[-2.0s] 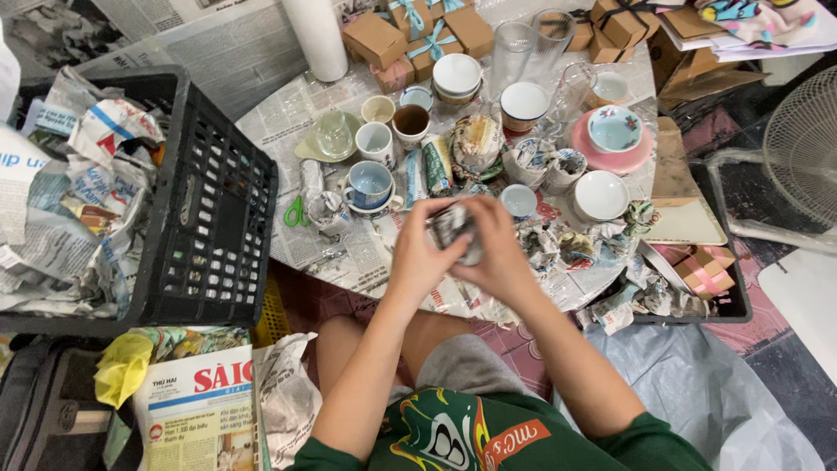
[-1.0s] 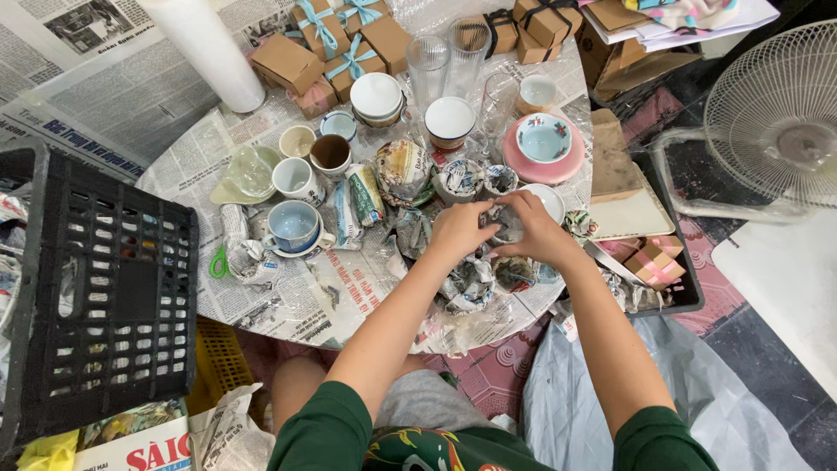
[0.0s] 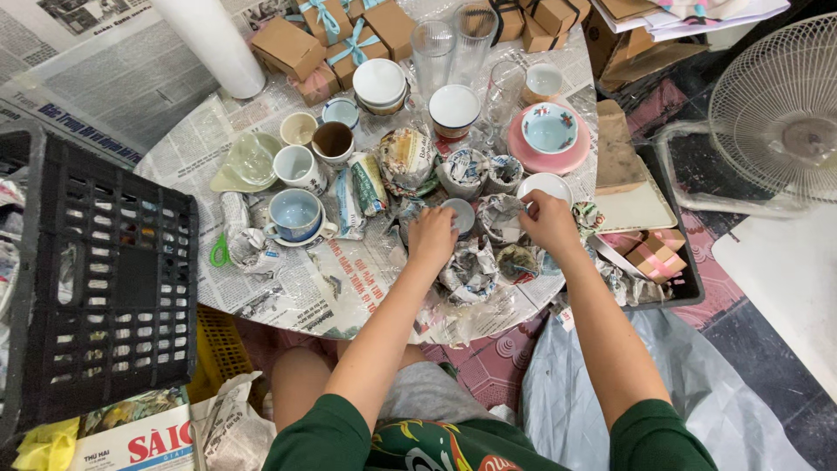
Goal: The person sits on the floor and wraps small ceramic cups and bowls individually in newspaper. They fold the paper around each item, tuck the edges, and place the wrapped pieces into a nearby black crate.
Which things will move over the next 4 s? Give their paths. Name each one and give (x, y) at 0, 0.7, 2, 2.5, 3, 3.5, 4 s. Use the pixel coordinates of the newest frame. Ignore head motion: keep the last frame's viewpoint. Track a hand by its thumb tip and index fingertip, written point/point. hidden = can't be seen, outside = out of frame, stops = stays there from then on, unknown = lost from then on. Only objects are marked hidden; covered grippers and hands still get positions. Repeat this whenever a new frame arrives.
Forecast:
small blue and white cup: (456, 216) (450, 220) (468, 199) (330, 278) (316, 279) stops
blue-grey newspaper bundle: (409, 217) (409, 217) (409, 217) (409, 217) (409, 217) (406, 221) (378, 263)
left hand: (457, 232)/(453, 215) (436, 220)/(423, 218) (372, 229)/(369, 217) (305, 296)/(312, 284) (317, 315)/(302, 307) (383, 278)/(373, 262) (381, 282)/(380, 263)
right hand: (522, 215)/(525, 205) (509, 215)/(516, 205) (488, 198)/(486, 192) (344, 275)/(348, 265) (370, 289)/(397, 255) (412, 249)/(412, 234) (409, 283)/(400, 268)

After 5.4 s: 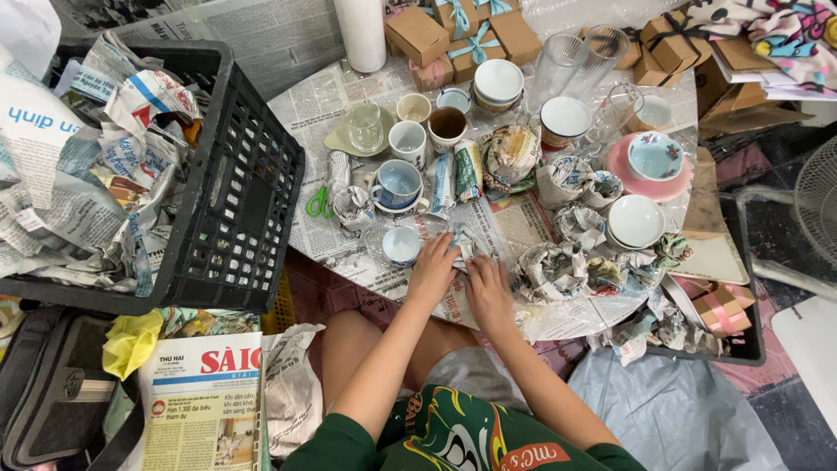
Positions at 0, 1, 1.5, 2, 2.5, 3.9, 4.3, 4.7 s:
blue-grey newspaper bundle: (463, 251) (509, 225) (513, 228) (510, 230) (508, 228) (522, 232) stops
small newspaper sheet: hidden hidden hidden hidden hidden (152, 245) (105, 221) (228, 223)
left hand: (452, 271)/(456, 251) (513, 239)/(503, 213) (513, 235)/(499, 214) (493, 222)/(487, 218) (495, 225)/(499, 213) (160, 265)/(130, 234) (76, 248)/(7, 240) (187, 269)/(189, 248)
right hand: (468, 283)/(469, 262) (523, 212)/(524, 209) (539, 229)/(531, 219) (529, 246)/(524, 217) (517, 239)/(504, 206) (170, 242)/(125, 216) (148, 207)/(123, 199) (243, 197)/(246, 180)

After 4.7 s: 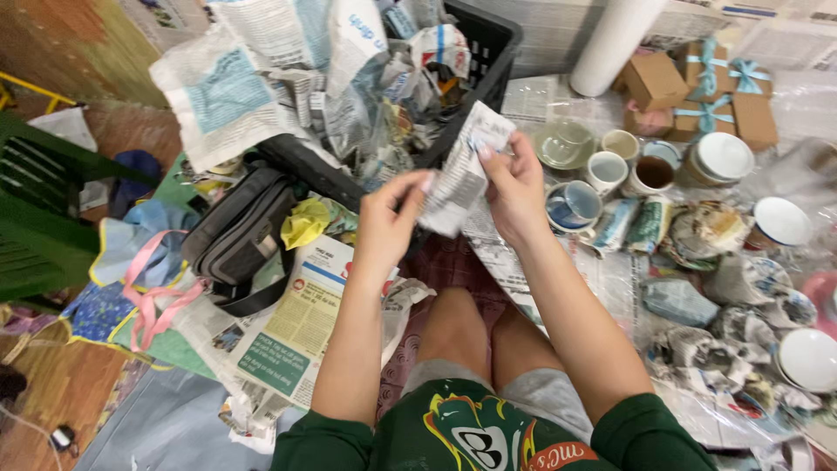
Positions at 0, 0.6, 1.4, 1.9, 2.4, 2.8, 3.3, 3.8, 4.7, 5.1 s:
small blue and white cup: (542, 257) (542, 257) (542, 257) (542, 257) (542, 257) (542, 257) (542, 257) (545, 256) (551, 255) (671, 306)
small newspaper sheet: (464, 167) (587, 256) (569, 288) (588, 293) (581, 291) (588, 290) (616, 306) (593, 306) (484, 243) (568, 285)
left hand: (422, 189)/(428, 174) (564, 284)/(570, 262) (530, 274)/(534, 269) (567, 286)/(569, 279) (511, 259)/(515, 256) (514, 271)/(517, 269) (597, 344)/(602, 339) (621, 320)/(630, 281) (469, 230)/(458, 223) (551, 263)/(537, 247)
right hand: (486, 152)/(491, 140) (564, 292)/(578, 265) (599, 307)/(592, 294) (585, 311)/(580, 304) (666, 312)/(668, 307) (681, 307)/(680, 303) (641, 320)/(665, 317) (597, 295)/(599, 281) (542, 279)/(556, 270) (647, 329)/(670, 327)

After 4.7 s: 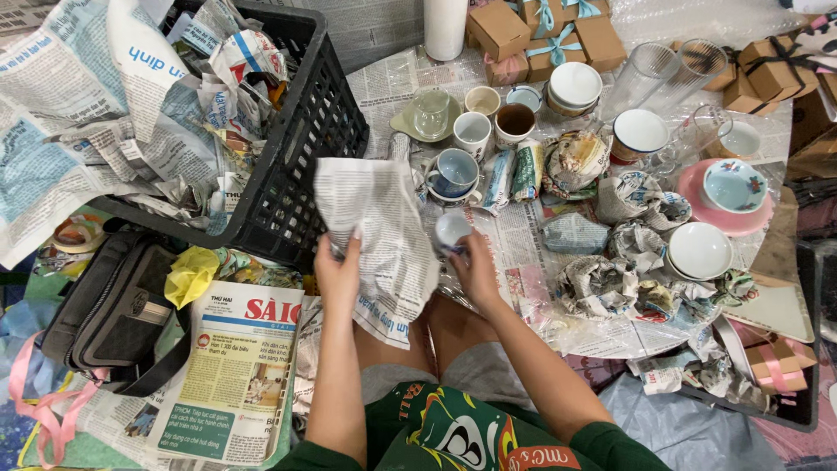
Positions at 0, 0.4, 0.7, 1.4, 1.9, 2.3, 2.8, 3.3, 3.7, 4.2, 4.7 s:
small blue and white cup: (454, 230) (557, 248) (502, 246) (485, 255) (489, 248) (491, 249) (491, 250) hidden hidden hidden hidden
small newspaper sheet: (378, 242) (472, 256) (512, 260) (490, 261) (499, 260) (504, 261) (501, 258) (498, 251) (501, 242) (501, 237) (500, 232)
left hand: (357, 235)/(348, 230) (450, 240)/(434, 228) (476, 251)/(460, 232) (441, 248)/(432, 249) (475, 248)/(471, 249) (479, 264)/(480, 254) (482, 262)/(482, 248) (472, 296)/(478, 252) (481, 257)/(474, 254) (481, 251)/(481, 244) (487, 262)/(483, 251)
right hand: (452, 257)/(461, 244) (543, 277)/(562, 268) (500, 267)/(507, 260) (486, 280)/(496, 265) (491, 282)/(497, 256) (518, 295)/(533, 269) (513, 280)/(526, 265) (509, 253)/(503, 246) (521, 260)/(518, 242) (498, 274)/(513, 254) (497, 256)/(496, 248)

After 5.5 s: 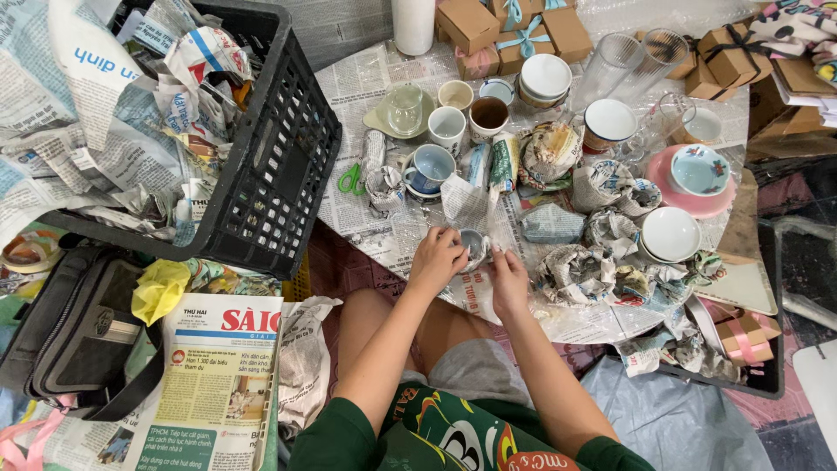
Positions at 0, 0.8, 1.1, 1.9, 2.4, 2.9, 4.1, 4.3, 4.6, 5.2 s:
left hand: (467, 253)/(461, 254) (468, 251)/(461, 243) (433, 240)/(428, 228) (465, 246)/(469, 231) (461, 242)/(461, 215) (453, 236)/(457, 222) (456, 242)/(445, 232) (449, 238)/(445, 236) (465, 256)/(445, 228) (481, 273)/(461, 219)
right hand: (496, 252)/(490, 246) (470, 279)/(478, 246) (461, 273)/(476, 252) (466, 269)/(478, 249) (460, 267)/(502, 231) (476, 244)/(475, 226) (486, 244)/(489, 243) (474, 250)/(485, 232) (480, 254)/(477, 229) (495, 237)/(489, 221)

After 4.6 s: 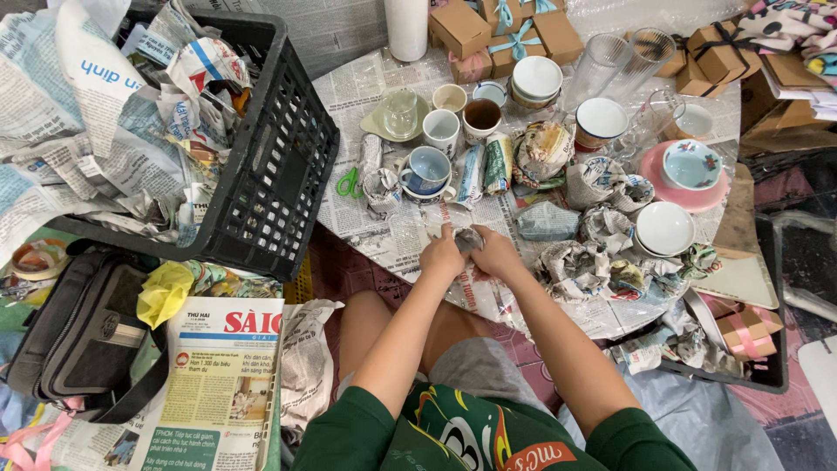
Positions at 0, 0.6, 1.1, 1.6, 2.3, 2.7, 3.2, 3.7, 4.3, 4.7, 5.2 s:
small newspaper sheet: (468, 241) (475, 236) (479, 237) (474, 234) (496, 211) (505, 208) hidden hidden hidden (502, 213) (502, 213)
white patterned mug: (441, 131) (441, 131) (441, 131) (441, 131) (441, 131) (441, 131) (440, 132) (443, 131) (480, 190) (464, 231) (462, 234)
left hand: (463, 254)/(442, 226) (478, 269)/(456, 216) (493, 261)/(466, 216) (480, 251)/(451, 224) (492, 246)/(477, 210) (466, 242)/(460, 215) (435, 214)/(430, 182) (435, 219)/(429, 184) (464, 228)/(433, 187) (453, 263)/(437, 230) (397, 263)/(392, 234)
right hand: (477, 251)/(474, 226) (491, 234)/(485, 218) (477, 237)/(494, 209) (460, 254)/(480, 211) (489, 231)/(521, 191) (490, 220)/(531, 188) (457, 157)/(445, 132) (446, 150)/(448, 141) (490, 219)/(493, 206) (468, 256)/(474, 243) (474, 255)/(487, 227)

